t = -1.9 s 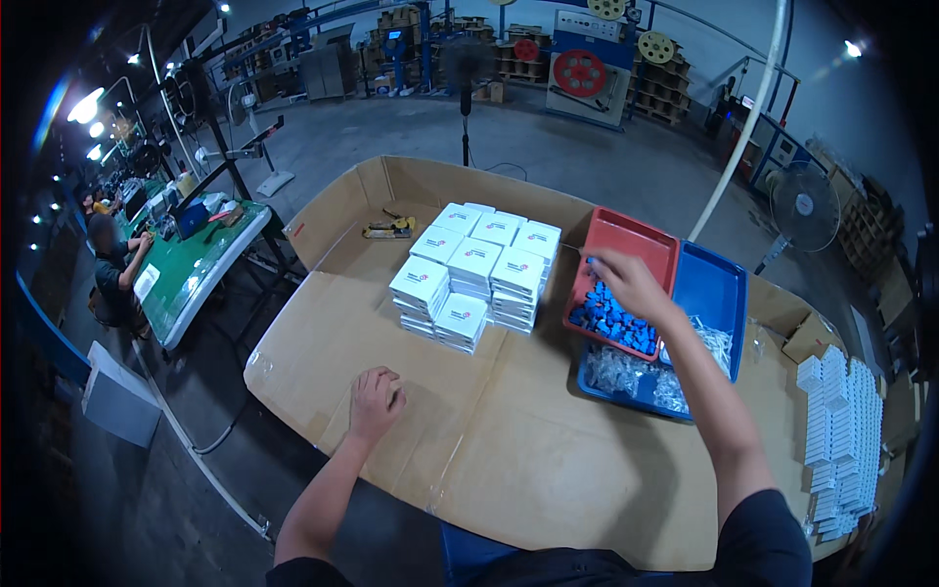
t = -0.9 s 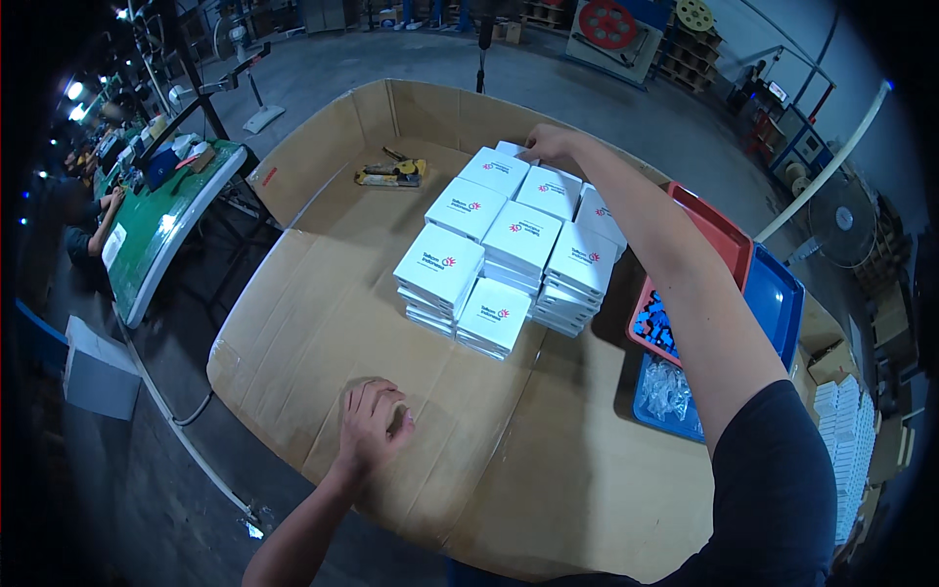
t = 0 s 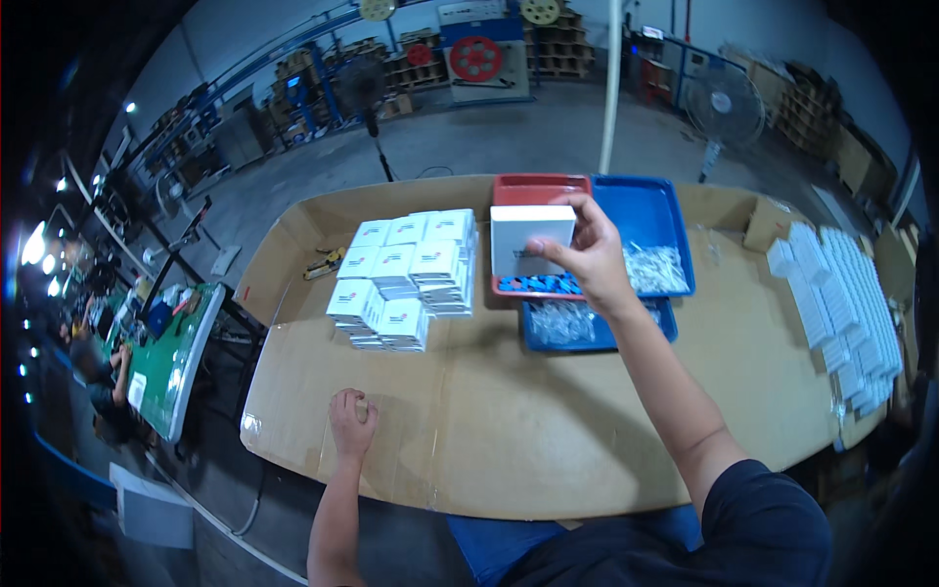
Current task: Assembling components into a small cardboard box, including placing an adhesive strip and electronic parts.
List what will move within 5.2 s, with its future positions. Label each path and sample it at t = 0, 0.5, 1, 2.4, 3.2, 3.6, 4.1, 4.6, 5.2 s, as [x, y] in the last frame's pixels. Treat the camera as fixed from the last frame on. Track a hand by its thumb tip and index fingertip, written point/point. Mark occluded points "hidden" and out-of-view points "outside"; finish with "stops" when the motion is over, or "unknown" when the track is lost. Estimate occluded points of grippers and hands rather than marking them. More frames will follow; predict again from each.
white square box base: [531, 235] [661, 380] [636, 461] [638, 513] [624, 496] [614, 487] [605, 483] [603, 481] [593, 467]
white square box lid: [531, 245] [662, 391] [643, 467] [645, 514] [631, 497] [621, 488] [612, 484] [612, 481] [600, 469]
left hand: [369, 405]/[361, 398] [375, 392]/[368, 384] [605, 444]/[622, 425] [622, 494]/[641, 487] [612, 479]/[630, 472] [601, 473]/[617, 465] [592, 469]/[607, 464] [589, 466]/[607, 461] [593, 471]/[576, 435]
right hand: [532, 244]/[548, 208] [650, 391]/[666, 358] [639, 469]/[644, 438] [623, 542]/[644, 485] [615, 528]/[626, 470] [610, 520]/[617, 463] [613, 512]/[606, 463] [616, 503]/[605, 458] [597, 495]/[595, 462]

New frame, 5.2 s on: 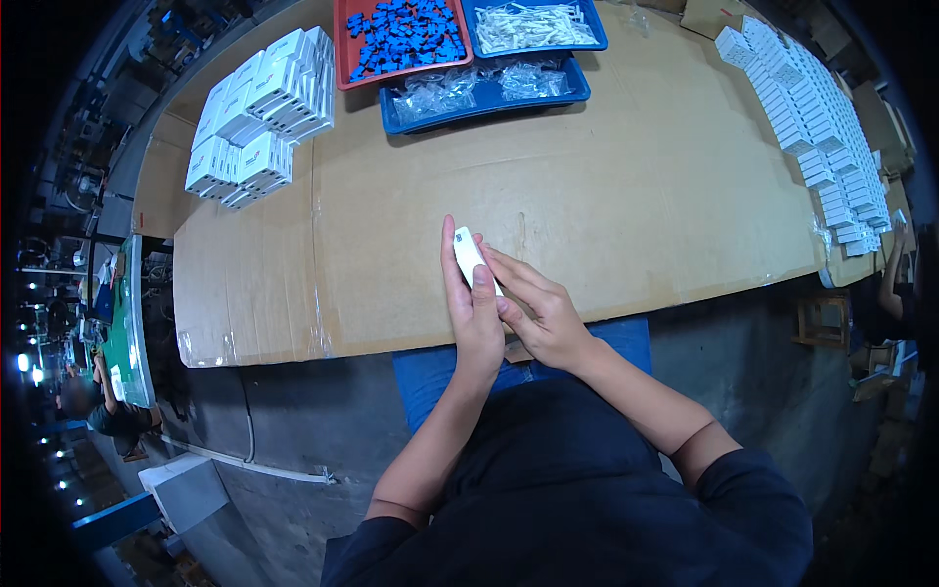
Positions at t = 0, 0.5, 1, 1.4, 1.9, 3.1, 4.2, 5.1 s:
white square box base: [472, 261] [477, 276] [471, 283] [479, 269] [471, 281] [473, 290] [511, 272] [472, 282]
white square box lid: [481, 263] [486, 276] [484, 276] [490, 265] [482, 279] [487, 283] [526, 267] [481, 274]
left hand: [470, 266]/[451, 223] [479, 288]/[452, 234] [475, 292]/[453, 240] [503, 305]/[441, 227] [485, 307]/[455, 241] [434, 275]/[471, 237] [488, 284]/[519, 259] [463, 273]/[489, 270]
right hand: [494, 304]/[485, 256] [501, 308]/[491, 263] [500, 308]/[491, 264] [506, 271]/[485, 260] [487, 303]/[476, 265] [499, 326]/[498, 251] [547, 282]/[510, 236] [506, 307]/[493, 269]

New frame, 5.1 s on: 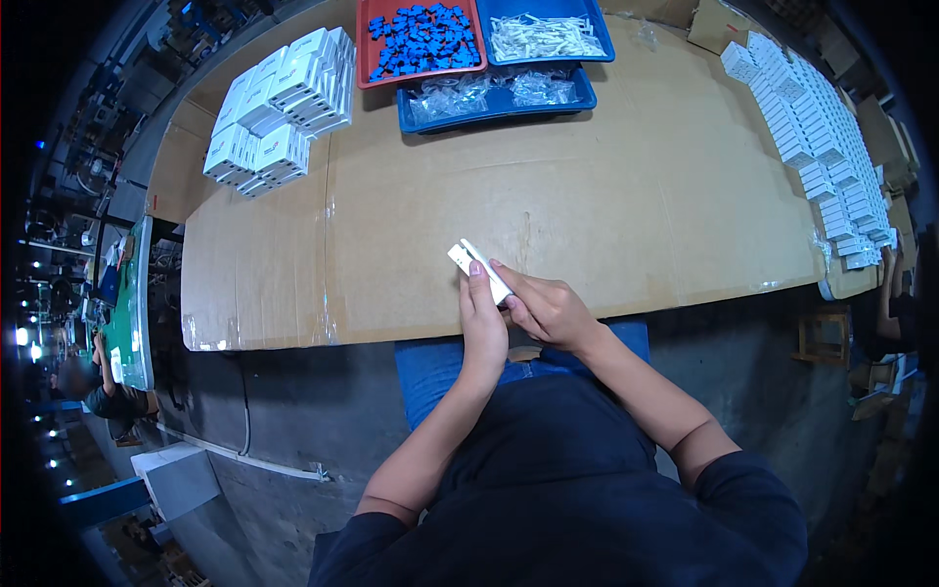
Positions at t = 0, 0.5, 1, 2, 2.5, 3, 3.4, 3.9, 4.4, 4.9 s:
white square box base: [477, 274] [466, 271] [493, 267] [469, 268] [474, 271] [472, 275] [484, 272] [471, 286] [469, 302] [469, 274]
white square box lid: [486, 267] [478, 265] [506, 267] [480, 268] [485, 271] [485, 278] [495, 268] [481, 281] [482, 298] [482, 273]
left hand: [468, 265]/[494, 265] [459, 261]/[487, 262] [511, 294]/[472, 233] [466, 296]/[452, 226] [467, 307]/[462, 232] [475, 304]/[449, 232] [510, 293]/[461, 228] [476, 316]/[456, 244] [453, 326]/[458, 257] [467, 315]/[443, 237]
right hand: [509, 300]/[497, 262] [504, 295]/[492, 262] [522, 265]/[512, 253] [488, 310]/[484, 260] [496, 311]/[492, 264] [511, 295]/[490, 257] [503, 281]/[490, 259] [483, 300]/[477, 262] [488, 305]/[474, 268] [503, 275]/[480, 255]

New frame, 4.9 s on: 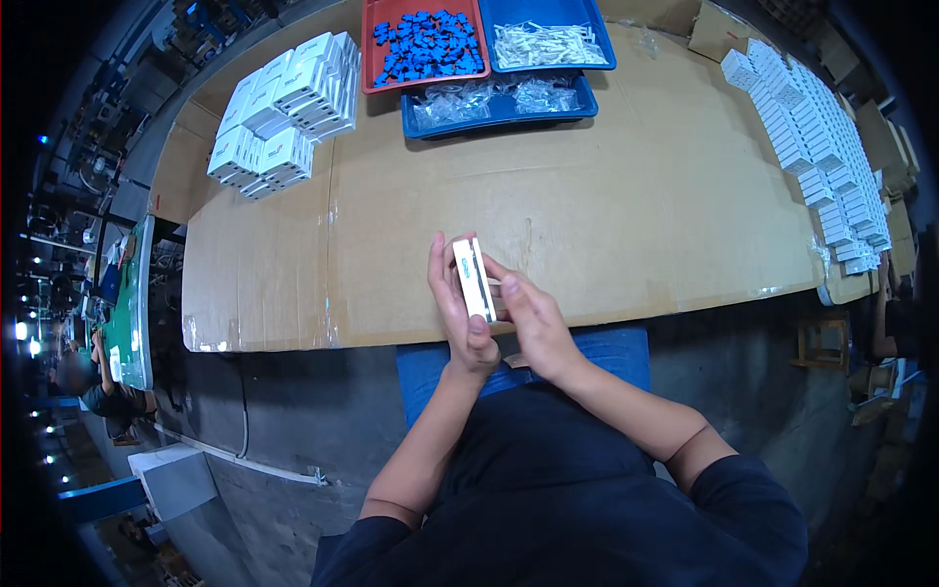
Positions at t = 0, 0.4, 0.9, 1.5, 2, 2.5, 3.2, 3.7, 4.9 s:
white square box base: [471, 279] [480, 283] [518, 294] [521, 274] [472, 276] [479, 277] [479, 280] [482, 280] [487, 289]
white square box lid: [484, 277] [493, 276] [530, 293] [534, 270] [486, 272] [487, 270] [489, 274] [491, 276] [498, 289]
left hand: [469, 319]/[446, 241] [457, 269]/[473, 237] [498, 275]/[536, 272] [508, 278]/[528, 265] [467, 267]/[484, 256] [482, 270]/[482, 256] [478, 275]/[489, 264] [468, 264]/[500, 274] [481, 281]/[467, 230]
right hand: [504, 280]/[481, 260] [503, 324]/[507, 250] [514, 334]/[518, 262] [541, 305]/[522, 246] [510, 306]/[495, 265] [512, 304]/[499, 267] [511, 304]/[498, 271] [513, 292]/[500, 271] [505, 299]/[500, 257]

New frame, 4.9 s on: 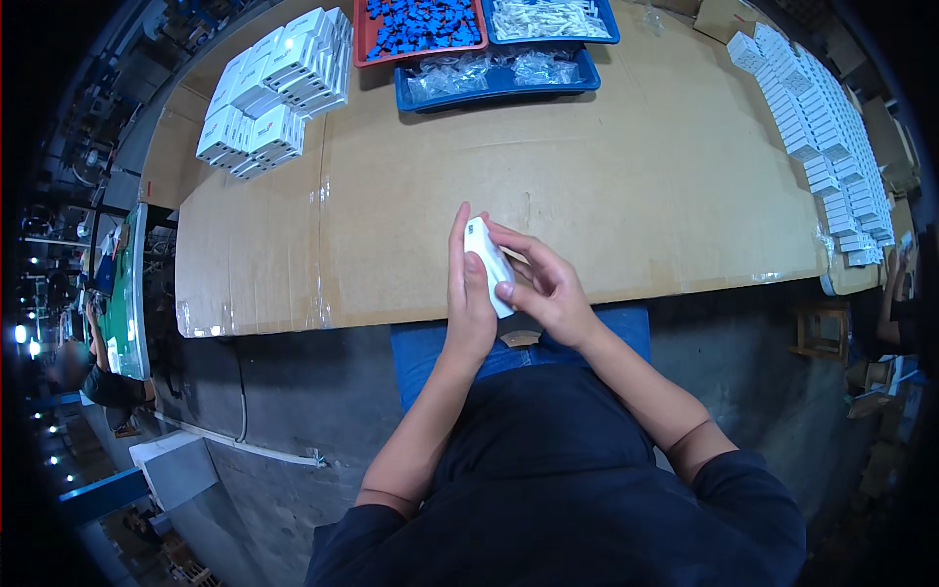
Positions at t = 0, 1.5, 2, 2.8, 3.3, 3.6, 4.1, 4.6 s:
white square box base: [483, 266] [468, 265] [465, 273] [465, 291] [457, 262] [492, 275] [491, 280] [504, 276]
white square box lid: [494, 266] [478, 260] [473, 269] [483, 281] [472, 258] [504, 274] [515, 278] [549, 233]
left hand: [475, 257]/[462, 204] [496, 291]/[438, 213] [467, 299]/[451, 231] [457, 310]/[453, 244] [451, 276]/[439, 217] [459, 252]/[506, 238] [471, 259]/[514, 245] [464, 250]/[519, 248]
right hand: [502, 277]/[496, 232] [483, 272]/[479, 239] [473, 283]/[472, 242] [487, 289]/[477, 244] [495, 274]/[488, 235] [496, 316]/[486, 245] [505, 321]/[500, 252] [579, 214]/[539, 187]

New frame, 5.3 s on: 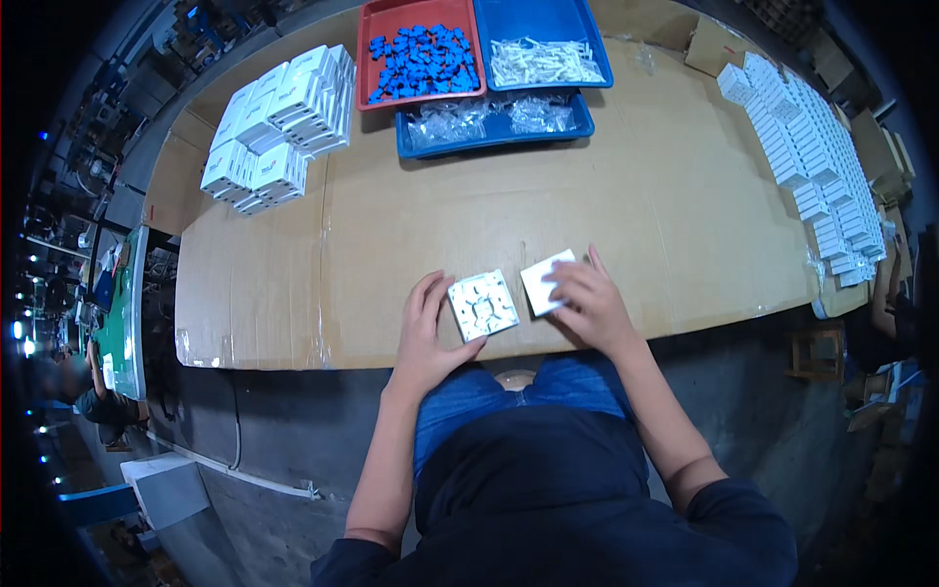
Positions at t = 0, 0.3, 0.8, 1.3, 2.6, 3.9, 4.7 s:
white square box base: [483, 305] [479, 290] [475, 263] stops
white square box lid: [550, 283] [550, 278] [543, 246] stops
small clear plastic bag of parts: hidden hidden hidden [470, 112] [495, 271] [495, 284] [485, 280]
left hand: [477, 336]/[447, 275] [468, 326]/[448, 272] [473, 296]/[442, 243] [471, 290]/[443, 244] [473, 272]/[479, 273] [483, 275]/[477, 283] [467, 275]/[458, 282]
right hand: [555, 308]/[560, 298] [548, 307]/[553, 295] [514, 157]/[515, 154] [481, 112]/[476, 106] [526, 277]/[516, 265] [506, 291]/[501, 279] [512, 292]/[503, 278]

